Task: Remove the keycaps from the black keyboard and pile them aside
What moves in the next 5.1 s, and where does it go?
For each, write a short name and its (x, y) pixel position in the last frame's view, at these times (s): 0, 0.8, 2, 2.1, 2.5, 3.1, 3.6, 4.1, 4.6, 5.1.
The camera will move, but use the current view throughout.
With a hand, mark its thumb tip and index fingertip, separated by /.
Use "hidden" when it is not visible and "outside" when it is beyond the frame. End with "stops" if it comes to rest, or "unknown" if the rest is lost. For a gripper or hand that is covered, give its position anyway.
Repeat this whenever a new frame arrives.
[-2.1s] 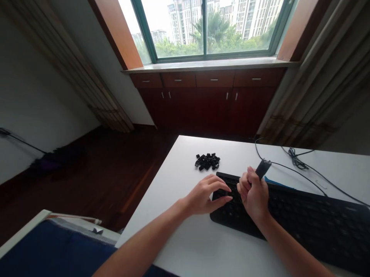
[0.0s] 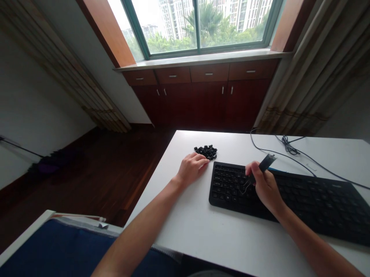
dark keycap puller with wire loops: (259, 171) (250, 179) (246, 183) (245, 183) (228, 186) (231, 189) (251, 174) (251, 169) (261, 174) (262, 175)
left hand: (207, 163)/(210, 163) (230, 206)/(230, 199) (234, 203)/(234, 196) (233, 203)/(234, 195) (231, 217)/(236, 180) (234, 197)/(237, 179) (234, 206)/(234, 186) (225, 186)/(232, 181) (224, 195)/(230, 189) (204, 168)/(222, 157)
right hand: (254, 165)/(248, 177) (238, 176)/(239, 185) (233, 183)/(233, 190) (232, 183)/(231, 190) (220, 179)/(220, 188) (218, 184)/(216, 197) (239, 165)/(236, 184) (241, 160)/(244, 178) (250, 167)/(254, 184) (250, 167)/(256, 183)

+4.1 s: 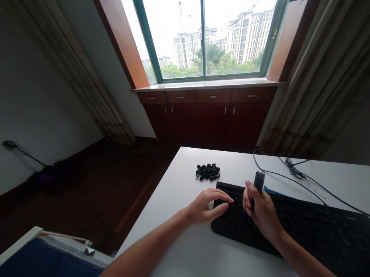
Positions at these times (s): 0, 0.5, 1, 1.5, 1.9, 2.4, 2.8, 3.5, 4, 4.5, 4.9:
dark keycap puller with wire loops: (257, 192) (267, 198) stops
left hand: (230, 209)/(236, 204) (228, 220)/(235, 213) (208, 188)/(226, 177) (211, 192)/(233, 184) (215, 195)/(235, 188) (217, 196)/(237, 201) (217, 196)/(237, 190) (216, 192)/(237, 192) (223, 196)/(237, 199) (215, 184)/(214, 210) (225, 200)/(225, 202)
right hand: (246, 182)/(249, 202) (255, 189)/(260, 210) (255, 189)/(263, 208) (255, 189)/(263, 209) (254, 188)/(263, 209) (255, 189)/(264, 209) (254, 188)/(263, 209) (255, 188)/(262, 210) (255, 188)/(263, 210) (255, 188)/(263, 210) (255, 188)/(262, 207)

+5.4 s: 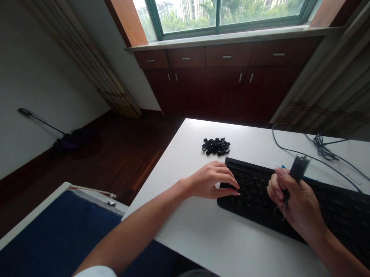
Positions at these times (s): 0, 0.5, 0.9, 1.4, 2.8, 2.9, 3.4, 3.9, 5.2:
left hand: (239, 196)/(240, 191) (205, 144)/(201, 144) (207, 145)/(204, 146) (257, 211)/(234, 199) (250, 188)/(230, 196) (249, 187)/(230, 196) (250, 189)/(236, 196) (254, 182)/(245, 185) (253, 174)/(253, 174)
right hand: (276, 169)/(284, 190) (276, 170)/(282, 194) (276, 170)/(282, 191) (275, 170)/(282, 190) (284, 167)/(286, 189) (284, 167)/(286, 188) (287, 167)/(286, 188) (284, 168)/(281, 187) (282, 166)/(278, 187)

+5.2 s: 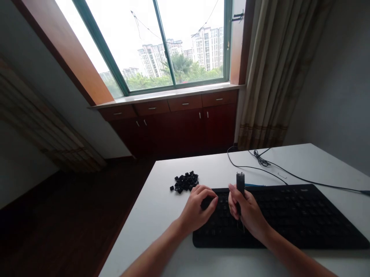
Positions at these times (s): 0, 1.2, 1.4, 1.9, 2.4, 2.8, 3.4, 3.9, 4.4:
dark keycap puller with wire loops: (240, 192) (221, 174) (216, 174) (217, 174) (220, 176) (223, 177) (222, 176) (226, 181) (224, 182)
left hand: (216, 199)/(217, 199) (217, 201)/(222, 197) (216, 200)/(219, 197) (215, 205)/(208, 184) (215, 206)/(211, 192) (216, 206)/(214, 196) (223, 214)/(225, 212) (223, 211)/(224, 211) (220, 207)/(220, 206)
right hand: (229, 185)/(234, 204) (211, 170)/(218, 180) stops

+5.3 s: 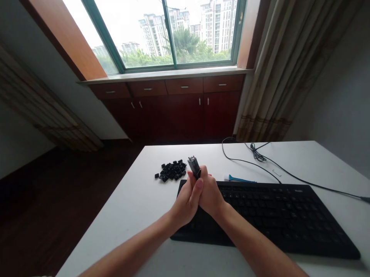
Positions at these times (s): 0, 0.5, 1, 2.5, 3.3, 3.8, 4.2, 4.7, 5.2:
dark keycap puller with wire loops: (197, 175) (200, 176) (210, 169) (219, 166) (218, 166) (218, 166) (219, 166) (222, 177) (218, 183)
left hand: (201, 178)/(209, 174) (201, 181)/(210, 187) (206, 185)/(208, 172) (195, 186)/(198, 187) (190, 182)/(192, 177) (203, 201)/(204, 191) (205, 207)/(206, 200) (204, 208)/(206, 197) (202, 208)/(205, 199)
right hand: (190, 174)/(195, 176) (192, 179)/(197, 178) (204, 163)/(207, 171) (215, 158)/(215, 170) (213, 158)/(214, 170) (214, 159)/(214, 171) (212, 156)/(215, 169) (217, 171)/(212, 183) (206, 182)/(208, 189)

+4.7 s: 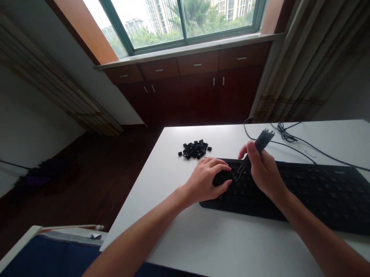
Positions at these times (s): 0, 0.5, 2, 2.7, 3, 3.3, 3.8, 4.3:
dark keycap puller with wire loops: (255, 152) (249, 157) (241, 155) (244, 155) (240, 157) (236, 157) (223, 162) (210, 157)
left hand: (231, 182)/(233, 172) (229, 181)/(232, 174) (232, 179)/(230, 175) (233, 180)/(233, 173) (233, 179)/(232, 173) (232, 180)/(231, 171) (231, 176)/(233, 155) (223, 164)/(223, 160)
right hand: (250, 145)/(241, 159) (236, 156)/(236, 164) (232, 161)/(232, 162) (235, 161)/(231, 159) (232, 162)/(230, 164) (229, 165)/(225, 159) (216, 163)/(217, 166) (203, 158)/(208, 164)

